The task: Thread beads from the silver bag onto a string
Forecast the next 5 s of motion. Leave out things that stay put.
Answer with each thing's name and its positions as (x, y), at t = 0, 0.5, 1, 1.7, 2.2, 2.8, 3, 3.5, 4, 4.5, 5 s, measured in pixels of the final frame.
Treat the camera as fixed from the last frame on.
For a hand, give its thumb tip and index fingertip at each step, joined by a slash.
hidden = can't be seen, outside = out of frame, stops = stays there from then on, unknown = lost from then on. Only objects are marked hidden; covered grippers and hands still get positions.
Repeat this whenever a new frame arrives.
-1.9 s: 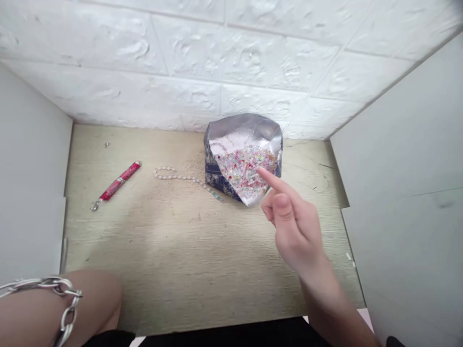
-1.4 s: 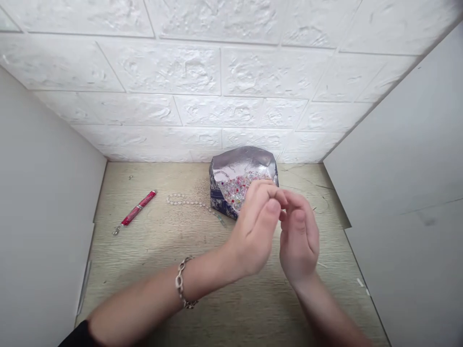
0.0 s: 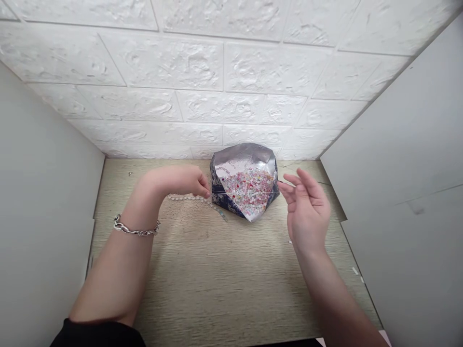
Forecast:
thin clear beading string: (242, 193) (249, 188) (237, 163) (238, 168) (239, 170) (239, 166) stops
left hand: (208, 198)/(203, 202) (231, 174)/(230, 176) (235, 147)/(246, 162) (237, 165)/(238, 172) (239, 167)/(240, 174) (238, 163)/(239, 168) (240, 165)/(240, 170) (240, 168)/(238, 174) (233, 160)/(234, 165) (235, 160)/(236, 166) (236, 162)/(237, 167)
right hand: (300, 185)/(298, 172) (283, 196)/(293, 170) unknown

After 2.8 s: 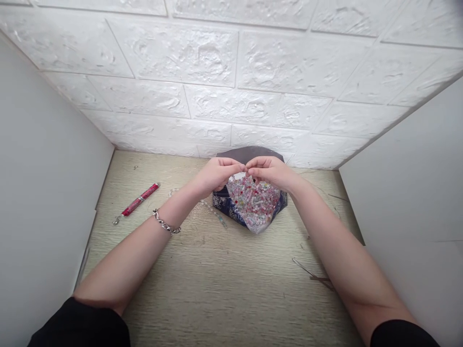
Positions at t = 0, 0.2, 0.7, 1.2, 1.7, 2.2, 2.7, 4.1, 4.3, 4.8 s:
left hand: (244, 168)/(244, 173) (245, 170)/(245, 175) (246, 173)/(243, 179) (238, 164)/(239, 170) (241, 165)/(241, 171) (241, 166)/(242, 172) (243, 166)/(243, 172) (250, 176)/(243, 183) stops
right hand: (248, 174)/(243, 171) (249, 174)/(245, 170) (251, 174)/(247, 171) (257, 190)/(249, 193) (250, 196)/(246, 200) (250, 195)/(249, 200) (244, 183)/(248, 192) (252, 179)/(246, 174) stops

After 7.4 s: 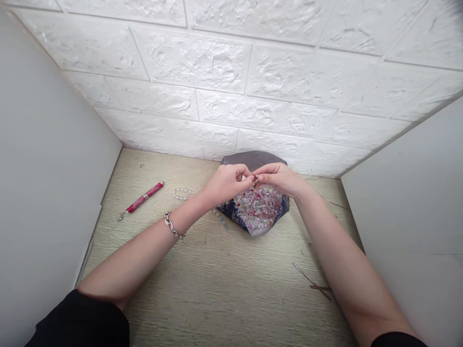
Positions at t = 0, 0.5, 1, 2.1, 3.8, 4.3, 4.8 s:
left hand: (252, 179)/(250, 185) (256, 175)/(251, 184) (257, 170)/(244, 179) (247, 179)/(245, 184) (249, 174)/(242, 181) (251, 178)/(246, 184) (255, 180)/(246, 187)
right hand: (257, 180)/(253, 176) (254, 178)/(248, 174) (252, 175)/(247, 175) (249, 196)/(245, 199) unknown

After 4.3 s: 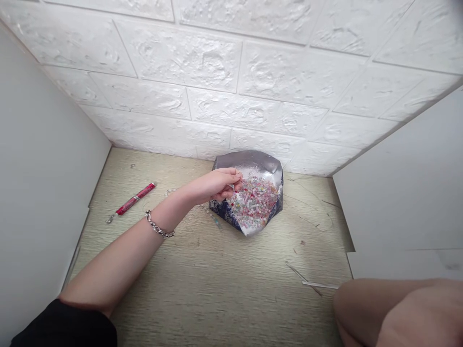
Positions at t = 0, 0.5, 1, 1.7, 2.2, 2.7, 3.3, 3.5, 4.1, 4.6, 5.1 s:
left hand: (244, 179)/(239, 184) (247, 181)/(239, 188) (249, 181)/(240, 189) (244, 168)/(234, 183) (245, 176)/(237, 188) (245, 176)/(238, 186) (246, 176)/(240, 184) (244, 172)/(241, 178) (244, 172)/(240, 178) (245, 172)/(240, 179) (247, 175)/(245, 181)

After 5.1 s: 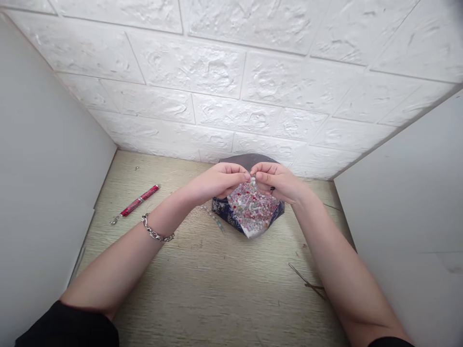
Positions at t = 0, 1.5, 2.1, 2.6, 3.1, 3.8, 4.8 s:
thin clear beading string: (249, 177) (245, 182) (244, 175) (245, 174) (243, 183) (247, 188) (250, 185)
small pale bead: (253, 180) (248, 182) (245, 175) (246, 174) hidden hidden hidden
left hand: (250, 179)/(248, 184) (249, 184)/(238, 191) (247, 173)/(241, 182) (245, 172)/(241, 181) (243, 170)/(251, 187) (249, 190)/(249, 194) (247, 185)/(255, 181)
right hand: (256, 176)/(252, 177) (249, 183)/(245, 183) (247, 176)/(243, 178) (249, 176)/(246, 177) (250, 182)/(253, 187) (261, 188)/(251, 189) (242, 193)/(236, 198)

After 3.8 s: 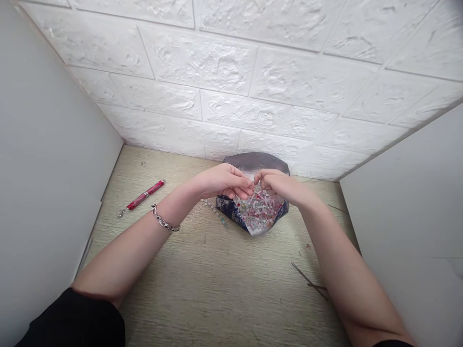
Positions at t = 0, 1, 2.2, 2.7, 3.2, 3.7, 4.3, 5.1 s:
thin clear beading string: (252, 185) (256, 182) (247, 184) (250, 179) (254, 172) (253, 173) (254, 170) (255, 169)
left hand: (254, 186)/(254, 191) (252, 181)/(260, 178) (248, 185)/(241, 193) (250, 178)/(245, 185) (257, 171)/(249, 179) (256, 171)/(250, 179) (257, 171)/(251, 178) (254, 169)/(253, 174)
right hand: (266, 186)/(256, 186) (247, 190)/(241, 195) (249, 186)/(243, 195) (254, 179)/(257, 177) (261, 170)/(254, 169) (257, 173)/(254, 171) (259, 172)/(258, 170) (259, 167)/(258, 168)

